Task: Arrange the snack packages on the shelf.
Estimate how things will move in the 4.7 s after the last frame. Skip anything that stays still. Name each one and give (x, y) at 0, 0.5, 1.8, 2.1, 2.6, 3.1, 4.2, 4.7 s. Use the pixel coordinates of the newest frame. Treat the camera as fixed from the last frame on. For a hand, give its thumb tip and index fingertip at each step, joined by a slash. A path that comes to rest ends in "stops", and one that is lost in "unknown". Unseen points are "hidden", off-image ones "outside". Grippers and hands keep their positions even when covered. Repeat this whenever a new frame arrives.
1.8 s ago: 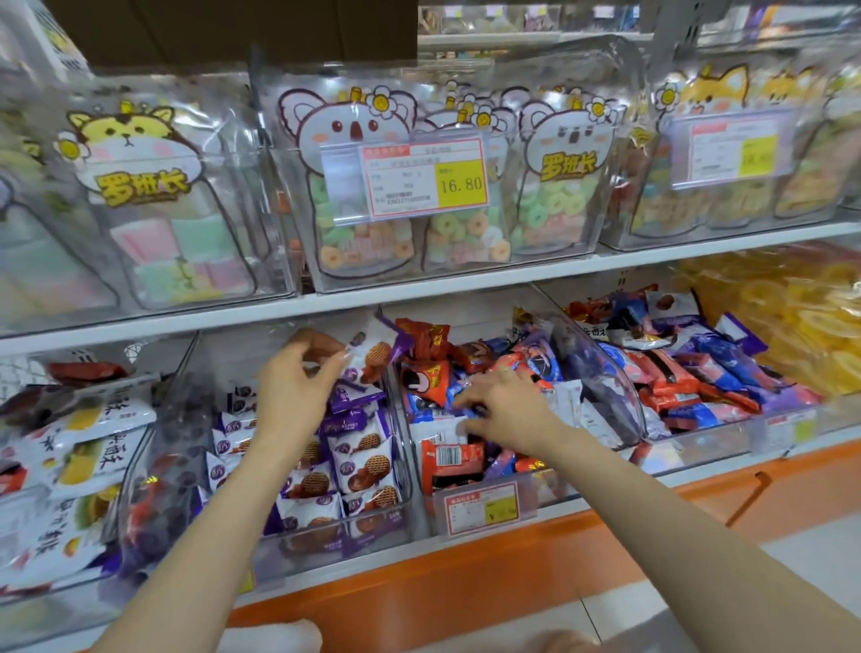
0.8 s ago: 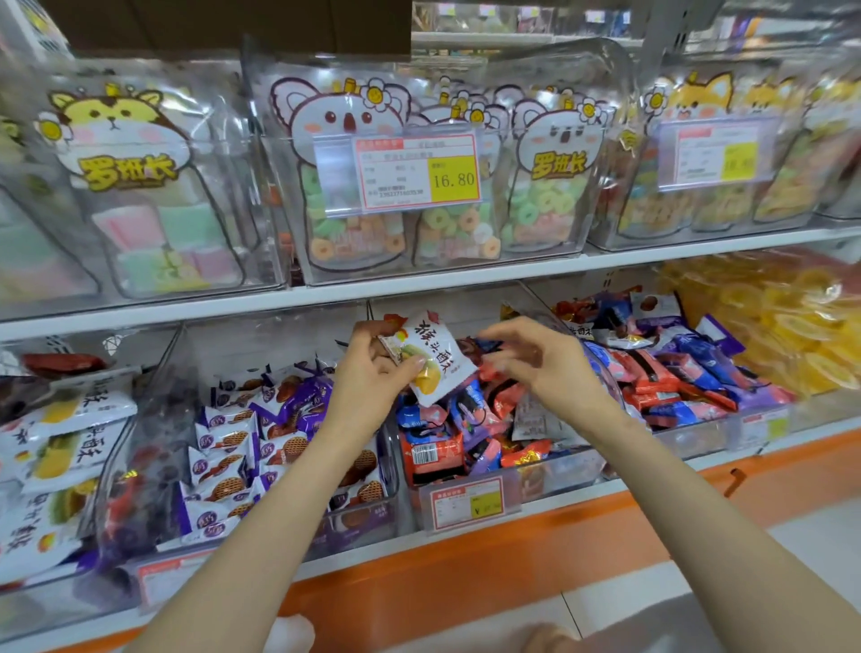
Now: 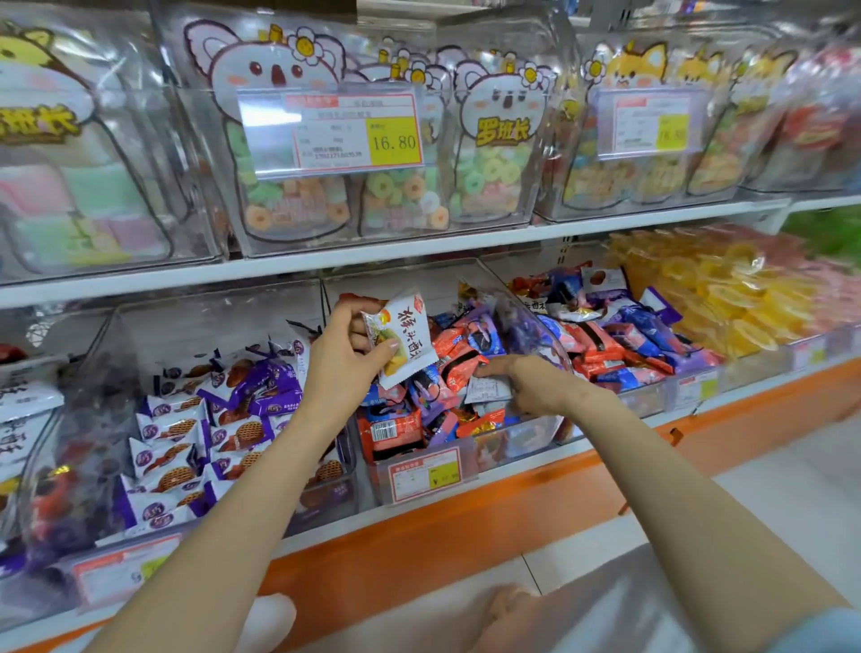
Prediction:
white and yellow pastry packet: (402, 338) (397, 336) (196, 407) outside outside hidden hidden hidden
bunch of white pastry packets: (491, 390) (484, 372) (311, 394) (19, 416) outside outside hidden hidden
left hand: (394, 339)/(381, 309) (388, 336)/(374, 306) (186, 403)/(160, 383) outside outside (76, 403)/(73, 374) (366, 354)/(369, 343) (368, 358)/(370, 347)
right hand: (515, 405)/(475, 366) (496, 389)/(479, 355) (350, 380)/(349, 360) (75, 399)/(102, 381) outside (155, 377)/(142, 345) (470, 361)/(453, 326) (475, 389)/(445, 388)

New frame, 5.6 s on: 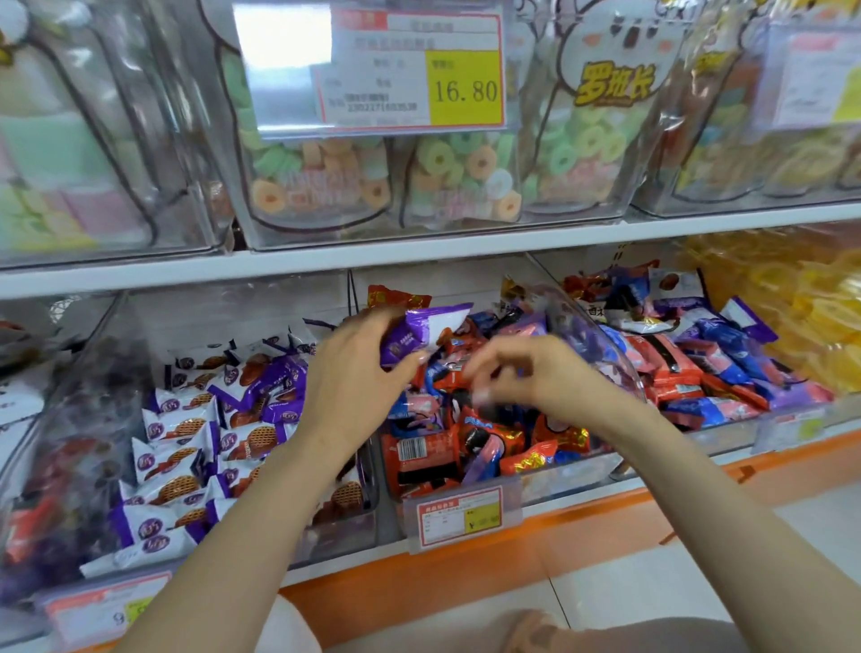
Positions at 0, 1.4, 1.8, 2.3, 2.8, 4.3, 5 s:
purple and white cookie packet: (424, 331) (389, 323) (410, 328) (319, 365) (332, 357) hidden hidden
white and yellow pastry packet: hidden hidden hidden (522, 300) (522, 300) (487, 291) (300, 372)
left hand: (429, 342)/(405, 300) (403, 340)/(388, 311) (413, 344)/(395, 310) (350, 365)/(313, 336) (359, 356)/(341, 320) (378, 346)/(373, 312) (305, 361)/(277, 333)
right hand: (471, 396)/(461, 377) (490, 415)/(493, 353) (541, 360)/(527, 336) (436, 378)/(430, 327) (431, 327)/(427, 339) (505, 288)/(485, 294) (407, 410)/(405, 379)

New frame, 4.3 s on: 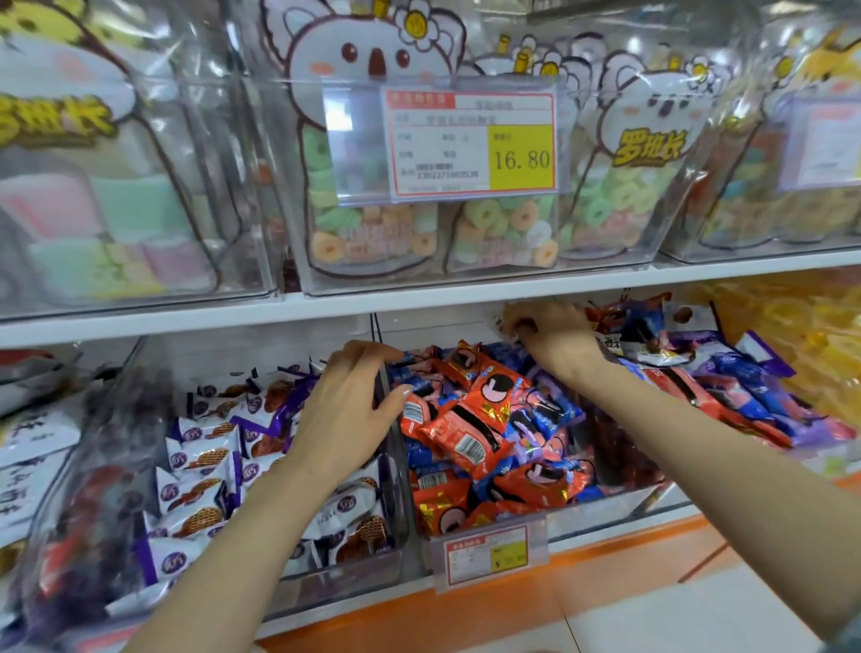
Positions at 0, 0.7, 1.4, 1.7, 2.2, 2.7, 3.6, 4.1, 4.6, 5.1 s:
white and yellow pastry packet: (509, 324) (345, 411) (5, 452) (19, 433) (19, 433) hidden hidden hidden hidden hidden
purple and white cookie packet: hidden hidden hidden hidden hidden (687, 455) (696, 453) (684, 432) (742, 394) (742, 390)
left hand: (405, 379)/(400, 345) (342, 397)/(314, 369) (47, 456)/outside (34, 447)/outside (340, 427)/(321, 374) (482, 393)/(480, 364) (598, 461)/(615, 442) (628, 427)/(642, 407) (707, 429)/(681, 363) (691, 391)/(698, 370)
right hand: (524, 321)/(504, 327) (438, 445)/(435, 414) (386, 452)/(373, 427) (456, 435)/(444, 403) (478, 438)/(468, 387) (540, 419)/(526, 392) (663, 458)/(653, 420) (663, 446)/(638, 399) (727, 382)/(741, 392) (813, 348)/(799, 350)

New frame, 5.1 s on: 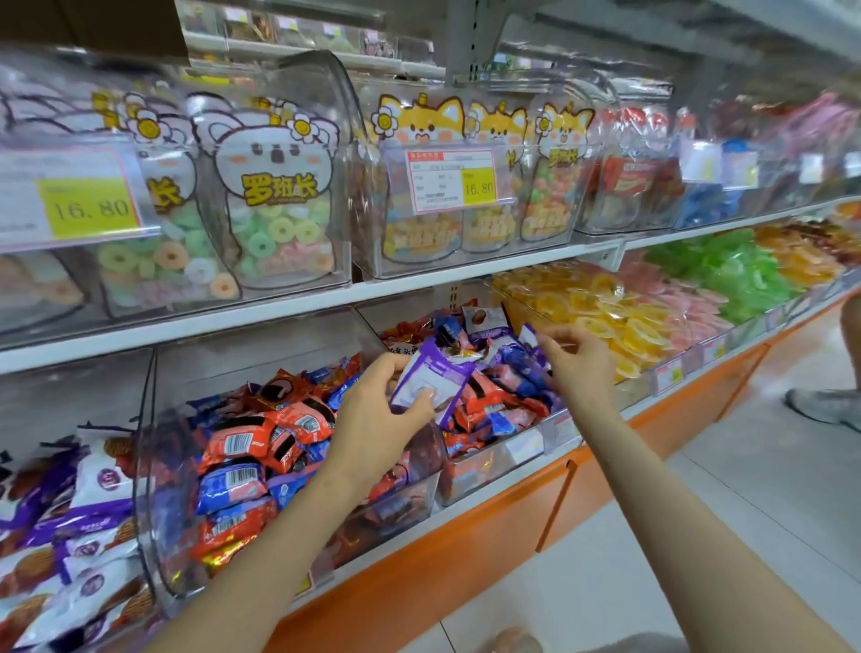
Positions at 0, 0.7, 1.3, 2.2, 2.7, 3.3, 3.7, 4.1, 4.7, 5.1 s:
purple and white cookie packet: (432, 381) (453, 411) (447, 464) (390, 457) (388, 457) (405, 471) (260, 574) outside outside outside
purple and white cookie packet: (533, 341) (533, 318) (494, 415) (403, 417) (405, 417) (415, 429) (274, 510) outside outside outside
purple and white cookie packet: (486, 320) (486, 320) (486, 320) (486, 320) (479, 342) (480, 357) (362, 510) outside outside outside
left hand: (430, 386)/(428, 368) (437, 395)/(453, 392) (442, 424)/(450, 423) (384, 417)/(384, 414) (384, 414)/(380, 413) (397, 432)/(397, 423) (223, 537)/(205, 549) outside outside (398, 418)/(406, 403)
right hand: (540, 333)/(532, 336) (551, 320)/(555, 329) (499, 390)/(491, 395) (501, 316)/(495, 313) (471, 318)/(465, 318) (484, 330)/(478, 330) (356, 460)/(344, 458) outside (102, 534)/(51, 525) (487, 392)/(471, 381)

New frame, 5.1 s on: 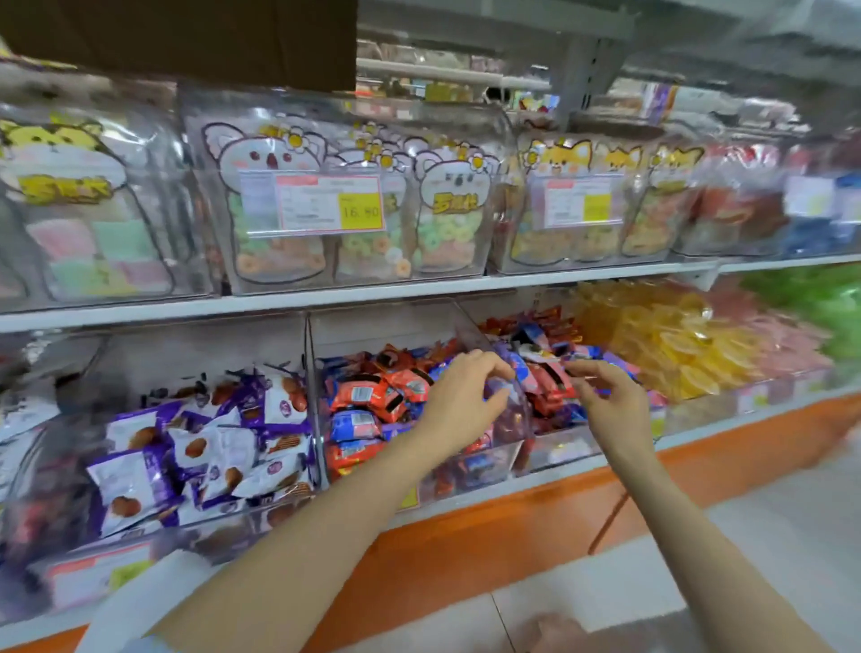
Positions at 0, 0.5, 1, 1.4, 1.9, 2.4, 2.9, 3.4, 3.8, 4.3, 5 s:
white and yellow pastry packet: hidden (541, 351) (537, 352) (534, 353) (528, 328) (456, 323) (487, 362) (485, 392) (442, 408) (354, 466) outside
white and yellow pastry packet: (501, 340) (501, 340) (501, 340) (501, 340) (501, 340) (502, 346) (526, 334) (498, 357) (449, 372) (364, 413) outside
purple and white cookie packet: hidden hidden (516, 385) (516, 385) (516, 385) (516, 385) (516, 385) (516, 385) (517, 373) (447, 410) (195, 445)
left hand: (501, 387)/(507, 376) (521, 372)/(506, 353) (579, 319)/(556, 298) (530, 362)/(534, 348) (521, 305)/(515, 314) (438, 308)/(431, 312) (469, 344)/(470, 345) (466, 360)/(466, 360) (418, 378)/(423, 377) (320, 424)/(320, 427) outside
right hand: (575, 379)/(562, 368) (599, 380)/(592, 370) (599, 372)/(586, 366) (602, 367)/(590, 363) (561, 366)/(551, 357) (507, 368)/(499, 328) (533, 338)/(537, 321) (535, 366)/(529, 349) (512, 375)/(518, 356) (458, 423)/(457, 393) (214, 452)/(201, 438)

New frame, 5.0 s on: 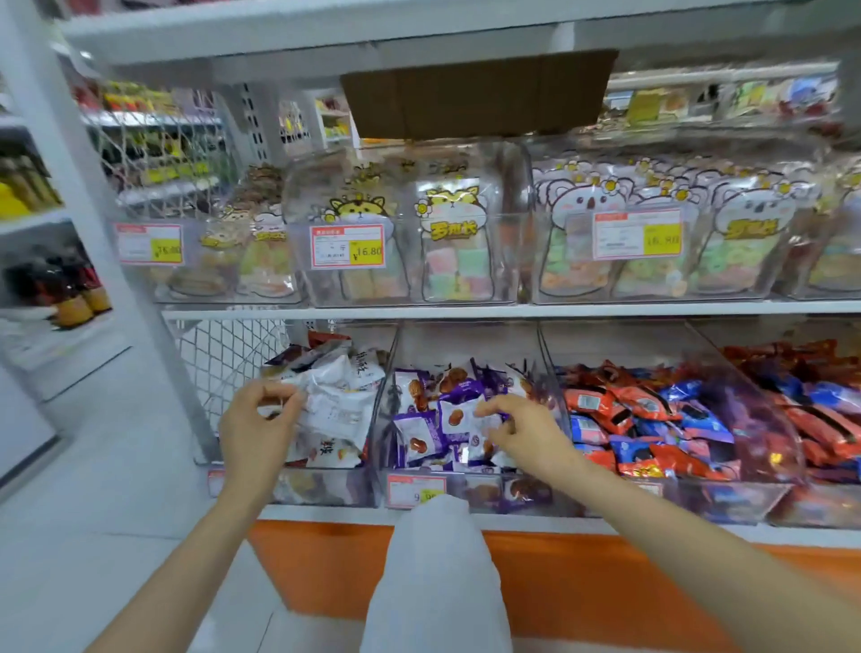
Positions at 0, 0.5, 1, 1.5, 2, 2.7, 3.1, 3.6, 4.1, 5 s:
white and yellow pastry packet: (320, 376) (270, 393) (270, 393) (270, 393) hidden hidden hidden hidden hidden hidden
blue and pink snack packets: hidden hidden hidden hidden outside outside outside outside (798, 366) hidden
left hand: (301, 389)/(299, 398) (296, 450)/(296, 439) (346, 422)/(337, 403) (551, 404)/(559, 391) (792, 405)/(798, 400) (767, 358)/(768, 357) outside outside (787, 363)/(789, 345) outside
right hand: (488, 423)/(476, 411) (464, 443)/(447, 444) (481, 433)/(467, 434) (601, 431)/(588, 427) outside outside outside outside outside outside

